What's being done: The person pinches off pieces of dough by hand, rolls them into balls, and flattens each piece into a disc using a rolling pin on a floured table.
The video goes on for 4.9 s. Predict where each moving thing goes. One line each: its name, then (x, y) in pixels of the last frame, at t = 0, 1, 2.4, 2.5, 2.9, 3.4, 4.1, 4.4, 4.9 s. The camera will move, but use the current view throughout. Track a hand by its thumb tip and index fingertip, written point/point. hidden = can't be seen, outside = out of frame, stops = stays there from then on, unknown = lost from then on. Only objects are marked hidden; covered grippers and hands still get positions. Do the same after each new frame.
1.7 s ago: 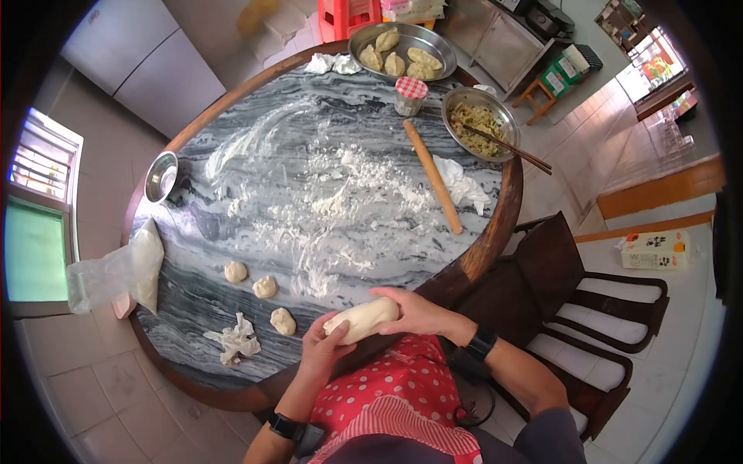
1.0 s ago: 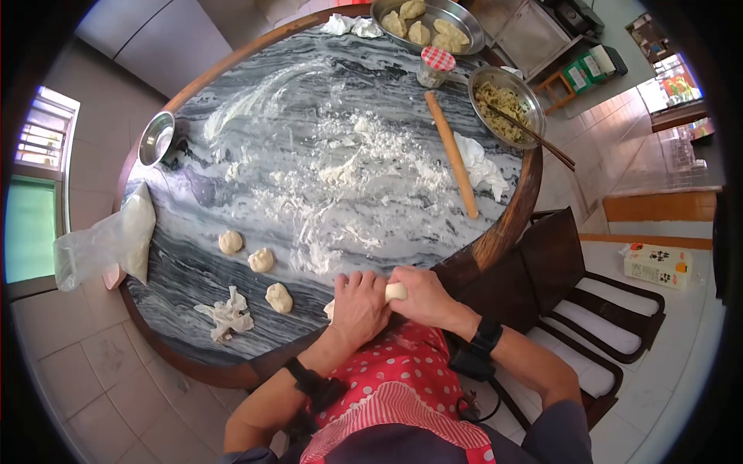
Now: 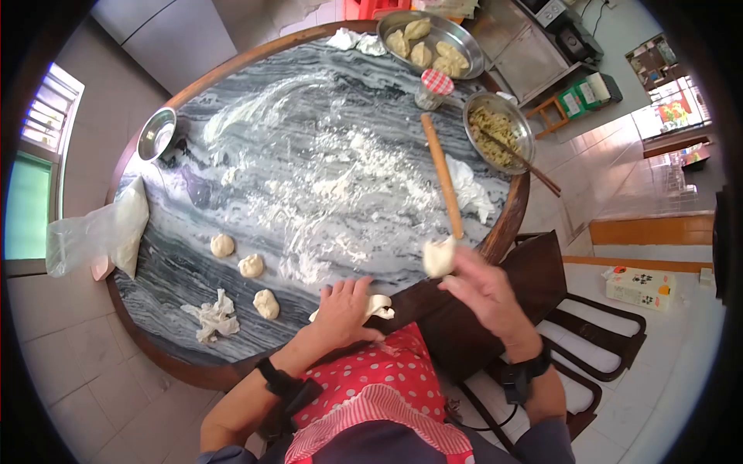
large lump of dough: (362, 307) hidden (338, 319) (338, 319) (338, 319) (343, 313) (343, 313) (339, 319) (357, 306)
small dough ball: (439, 256) (341, 294) (327, 269) (319, 270) (188, 273) (199, 266) stops
small dough piece: hidden hidden hidden hidden hidden hidden hidden (380, 319) (392, 250)
left hand: (375, 325)/(369, 278) (310, 237)/(357, 217) (314, 267)/(333, 240) (310, 266)/(322, 244) (191, 273)/(190, 262) (192, 266)/(186, 260) (368, 317)/(367, 299) (368, 314)/(366, 304) (378, 317)/(365, 267)
right hand: (449, 279)/(441, 256) (288, 340)/(268, 283) (346, 233)/(347, 196) (339, 255)/(337, 222) (391, 273)/(391, 252) (370, 325)/(368, 287) (371, 311)/(372, 301) (375, 322)/(373, 323) (408, 268)/(392, 246)

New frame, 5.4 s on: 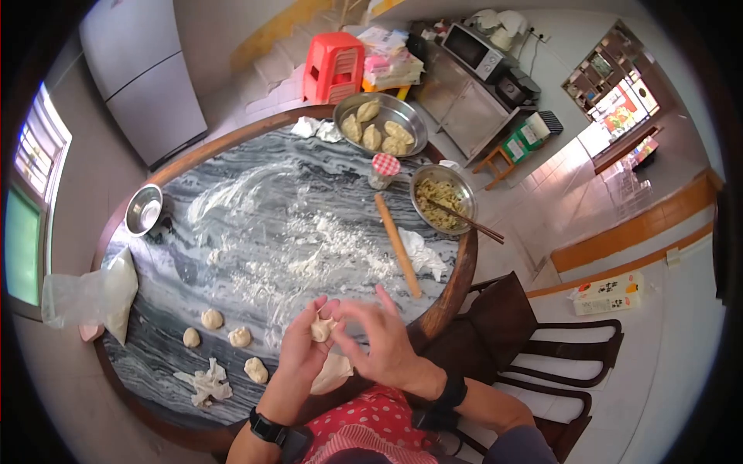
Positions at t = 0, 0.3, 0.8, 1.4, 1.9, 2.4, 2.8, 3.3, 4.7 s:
large lump of dough: (332, 372) (332, 372) (332, 372) (332, 372) (332, 372) (332, 372) (326, 373) (330, 380) (153, 357)
small dough piece: (323, 329) (322, 330) (320, 332) (318, 334) (237, 368) (220, 356) stops
left hand: (309, 302)/(332, 298) (293, 300)/(326, 283) (286, 300)/(336, 275) (287, 299)/(328, 282) (247, 360)/(238, 354) (219, 350)/(211, 341) (210, 361)/(199, 352) (301, 369)/(294, 347) (157, 353)/(143, 348)
right hand: (337, 336)/(340, 304) (289, 384)/(268, 339) (318, 336)/(303, 285) (301, 303)/(296, 259) (361, 330)/(358, 319) (368, 346)/(367, 332) (344, 387)/(324, 349) (329, 381)/(321, 386) (376, 336)/(371, 331)

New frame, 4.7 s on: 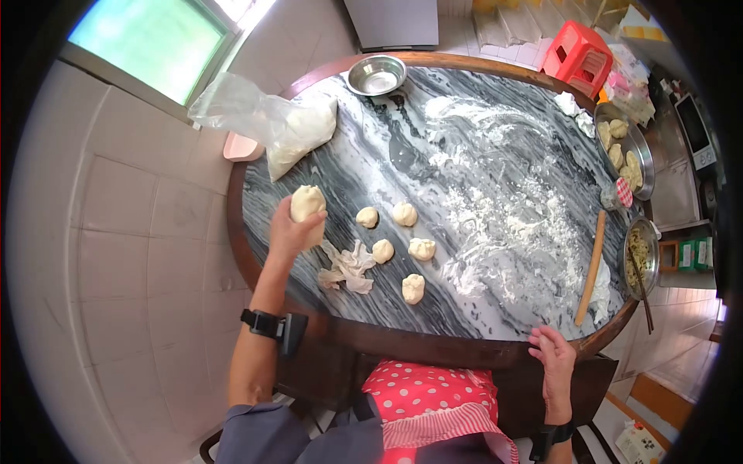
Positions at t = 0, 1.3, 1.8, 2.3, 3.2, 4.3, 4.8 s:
large lump of dough: (308, 211) (350, 280) (357, 343) (355, 342) (371, 317) (362, 312) (362, 312)
small dough piece: (382, 251) (382, 251) (382, 251) (382, 251) hidden (499, 297) (513, 300)
left hand: (322, 211)/(305, 197) (362, 260)/(368, 253) (375, 344)/(378, 323) (360, 336)/(367, 318) (363, 307)/(349, 281) (436, 263)/(441, 257) (521, 294)/(521, 295)
right hand: (544, 336)/(539, 327) (514, 342)/(520, 324) (481, 311)/(490, 272) (448, 337)/(450, 294) (383, 259)/(371, 246) (495, 302)/(507, 290) (520, 315)/(524, 293)

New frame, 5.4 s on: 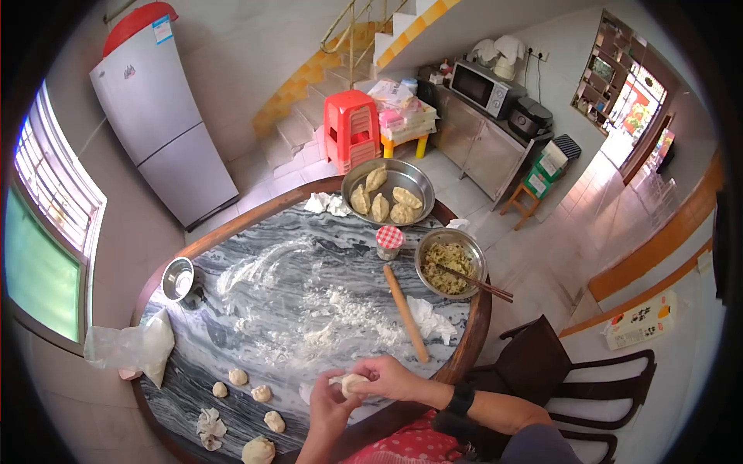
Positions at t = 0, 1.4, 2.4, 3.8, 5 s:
small dough piece: (353, 385) (342, 356) (362, 407) (352, 386) (351, 384)
wooden rolling pin: (406, 313) (406, 313) (406, 313) (370, 392) (360, 360)
left hand: (361, 391)/(347, 375) (328, 342)/(300, 322) (361, 408)/(361, 398) (337, 395)/(324, 376) (342, 390)/(337, 380)
right hand: (352, 389)/(347, 378) (345, 337)/(331, 326) (366, 403)/(359, 397) (393, 399)/(389, 388) (393, 379)/(388, 368)

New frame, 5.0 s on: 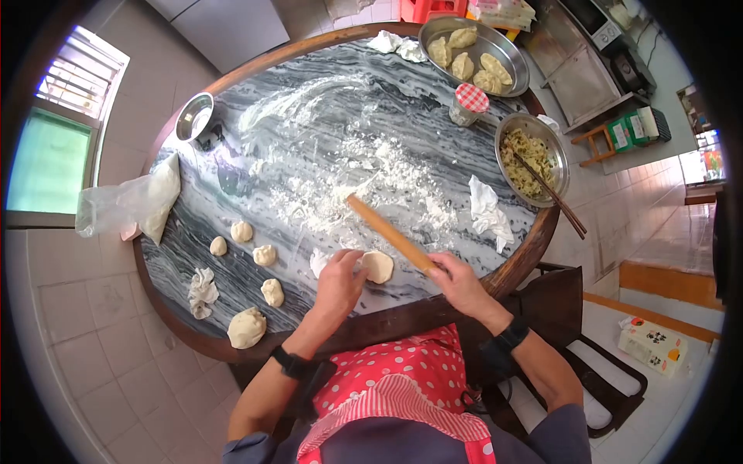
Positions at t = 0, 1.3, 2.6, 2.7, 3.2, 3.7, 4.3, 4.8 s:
small dough piece: (376, 267) (385, 279) (385, 279) (385, 279) (385, 279) (388, 277) (390, 280) (393, 292)
wooden rolling pin: (395, 237) (394, 266) (398, 265) (398, 265) (395, 277) (456, 244) (451, 263) (447, 264)
left hand: (362, 270)/(360, 256) (358, 319)/(373, 304) (399, 273)/(369, 211) (400, 270)/(371, 211) (360, 250)/(355, 222) (382, 273)/(384, 259) (390, 274)/(388, 267) (388, 283)/(388, 276)
right hand: (429, 276)/(427, 259) (430, 293)/(431, 269) (416, 259)/(418, 224) (417, 264)/(421, 228) (419, 294)/(417, 267) (470, 282)/(483, 270) (463, 298)/(474, 286) (459, 300)/(470, 287)

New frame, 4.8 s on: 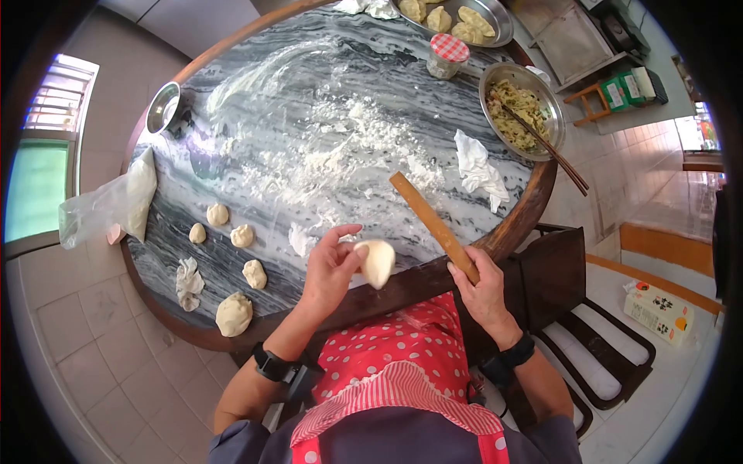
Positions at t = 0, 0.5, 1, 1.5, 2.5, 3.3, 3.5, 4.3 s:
small dough piece: (376, 262) (370, 250) (370, 250) (370, 250) (369, 249) (373, 254) (377, 257) (390, 252)
wooden rolling pin: (437, 227) (372, 256) (378, 240) (385, 246) (418, 207) (440, 227) (439, 232) (394, 243)
left hand: (369, 253)/(369, 245) (316, 268)/(306, 249) (375, 254)/(334, 199) unknown
right hand: (452, 267)/(463, 252) (414, 274)/(406, 248) (405, 239)/(399, 206) (401, 259)/(392, 230) (449, 247)/(457, 226) (461, 268)/(473, 254) (463, 270)/(470, 257) (434, 275)/(436, 251)

